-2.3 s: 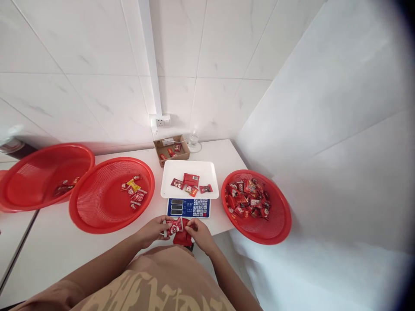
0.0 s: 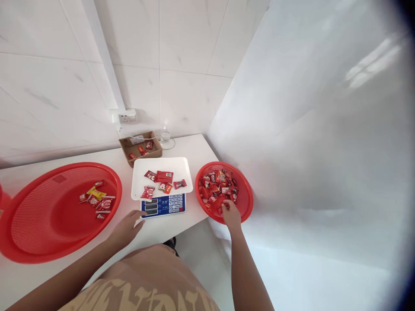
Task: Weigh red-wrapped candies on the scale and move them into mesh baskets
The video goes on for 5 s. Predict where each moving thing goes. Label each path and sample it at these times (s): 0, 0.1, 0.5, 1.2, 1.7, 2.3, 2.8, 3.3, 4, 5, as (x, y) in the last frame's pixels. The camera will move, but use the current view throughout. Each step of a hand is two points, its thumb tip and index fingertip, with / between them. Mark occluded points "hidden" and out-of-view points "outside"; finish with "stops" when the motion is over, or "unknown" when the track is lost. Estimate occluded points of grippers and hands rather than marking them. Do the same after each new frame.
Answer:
large plain red packet: (219, 207) (220, 207) (227, 205) stops
red and white candy: (148, 193) (148, 193) (148, 193) (148, 191) (147, 195) (141, 197) (144, 198) (165, 225) hidden hidden
red candy with round white logo: hidden hidden hidden hidden hidden hidden (162, 185) (151, 189) stops
left hand: (146, 221)/(148, 218) (145, 218)/(149, 213) (142, 213)/(149, 204) (147, 203)/(146, 192) (145, 205)/(144, 196) (140, 207)/(139, 197) (141, 208)/(141, 198) (155, 233)/(165, 223) (119, 216)/(116, 204) unknown
right hand: (221, 205)/(220, 202) (219, 204)/(218, 199) (208, 189)/(207, 183) (206, 193)/(204, 188) (202, 193)/(202, 188) (204, 180)/(201, 179) (165, 188)/(160, 186) (159, 231)/(156, 226) unknown

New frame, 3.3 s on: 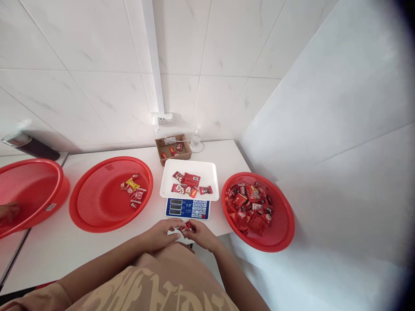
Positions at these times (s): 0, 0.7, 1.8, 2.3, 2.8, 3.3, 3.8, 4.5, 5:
red mesh basket: (23, 194) (23, 194) (23, 194) (85, 182) (105, 178) (123, 196) stops
dark red candy with white lettering: (178, 176) (178, 176) (178, 176) (178, 176) (178, 176) (178, 176) (179, 176) (153, 180) (120, 186)
red candy with round white logo: (178, 188) (178, 188) (178, 188) (178, 188) (178, 188) (178, 188) (180, 184) (153, 183) (146, 195)
left hand: (179, 235)/(189, 227) (149, 208)/(147, 196) unknown

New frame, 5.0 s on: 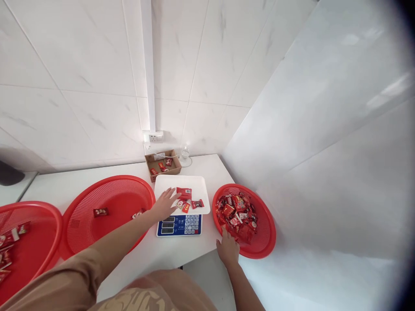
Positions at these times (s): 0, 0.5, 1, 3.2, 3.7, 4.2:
large red packet with barcode: (184, 194) (183, 191) (144, 196) (126, 213) stops
left hand: (176, 206)/(180, 195) (178, 202)/(188, 200) (143, 202)/(149, 196) (152, 220)/(152, 213) (157, 222)/(158, 216) (169, 231)/(172, 223)

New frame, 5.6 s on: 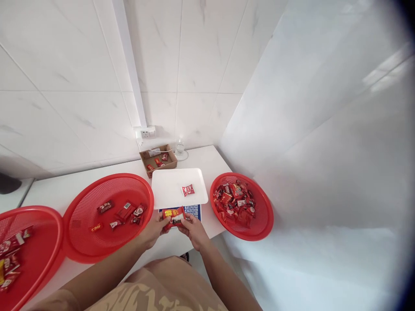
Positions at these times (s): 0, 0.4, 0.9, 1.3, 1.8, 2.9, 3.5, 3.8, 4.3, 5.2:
red and yellow snack packet: (173, 214) (170, 198) stops
red packet with yellow characters: hidden hidden hidden hidden hidden hidden (188, 203) (170, 207) (157, 202) (187, 206)
small dark red candy: hidden hidden hidden hidden hidden hidden (195, 224) (183, 224) (188, 210) (184, 199)
dark red snack packet: hidden hidden hidden hidden hidden hidden (184, 222) (173, 224) (163, 215) (160, 236)
left hand: (174, 214)/(171, 214) (177, 221)/(174, 218) (174, 226)/(172, 226) (178, 223)/(174, 224) (177, 219)/(173, 220) (182, 223)/(178, 223) (189, 204)/(197, 210) (174, 209)/(180, 213) (160, 201)/(165, 202) (169, 225)/(168, 222)
right hand: (181, 217)/(182, 213) (216, 209)/(216, 204) unknown

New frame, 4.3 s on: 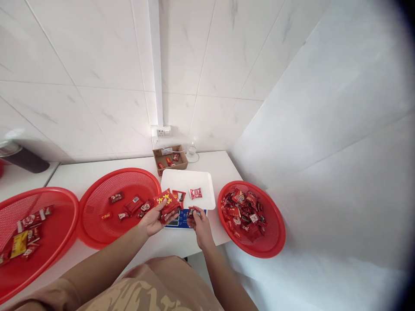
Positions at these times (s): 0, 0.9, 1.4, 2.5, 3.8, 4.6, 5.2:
red packet with yellow characters: (165, 200) (194, 209) (201, 203) hidden hidden hidden hidden
small dark red candy: (194, 213) (192, 201) stops
dark red snack packet: (170, 214) (165, 234) (163, 234) (151, 227) (182, 232) (161, 234) (163, 242)
handful of red-wrapped candies: hidden hidden hidden (246, 212) (269, 222) (274, 239) (176, 236)
left hand: (168, 200)/(173, 201) (175, 225)/(174, 222) (170, 226)/(169, 223) (160, 214)/(159, 217) (192, 220)/(188, 222) (172, 219)/(172, 225) (177, 222)/(177, 235)
right hand: (193, 209)/(191, 206) (201, 206)/(202, 209) (209, 203)/(207, 205) (244, 214)/(241, 208) (272, 215)/(270, 214) (279, 231)/(276, 233) (179, 218)/(180, 215)

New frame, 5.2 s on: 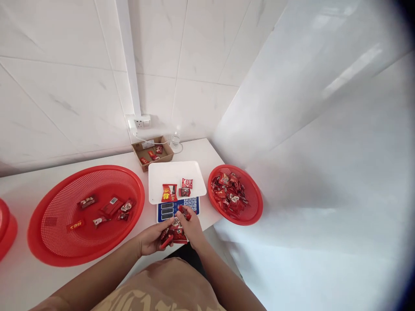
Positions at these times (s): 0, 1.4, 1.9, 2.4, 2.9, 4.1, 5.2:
handful of red-wrapped candies: (178, 230) (173, 221) (172, 228) (169, 228) (178, 221) (195, 210) (232, 202)
small red candy with dark picture: (184, 212) (179, 185) stops
left hand: (176, 217)/(178, 228) (176, 216)/(173, 221) (176, 222)/(175, 222) (173, 221)/(169, 226) (177, 211)/(178, 212) (184, 210)/(181, 205) (202, 208)/(196, 206)
right hand: (177, 211)/(178, 209) (177, 220)/(175, 218) (180, 225)/(181, 227) (176, 224)/(176, 224) (172, 225)/(170, 212) (194, 211)/(192, 200) (232, 211)/(230, 198)

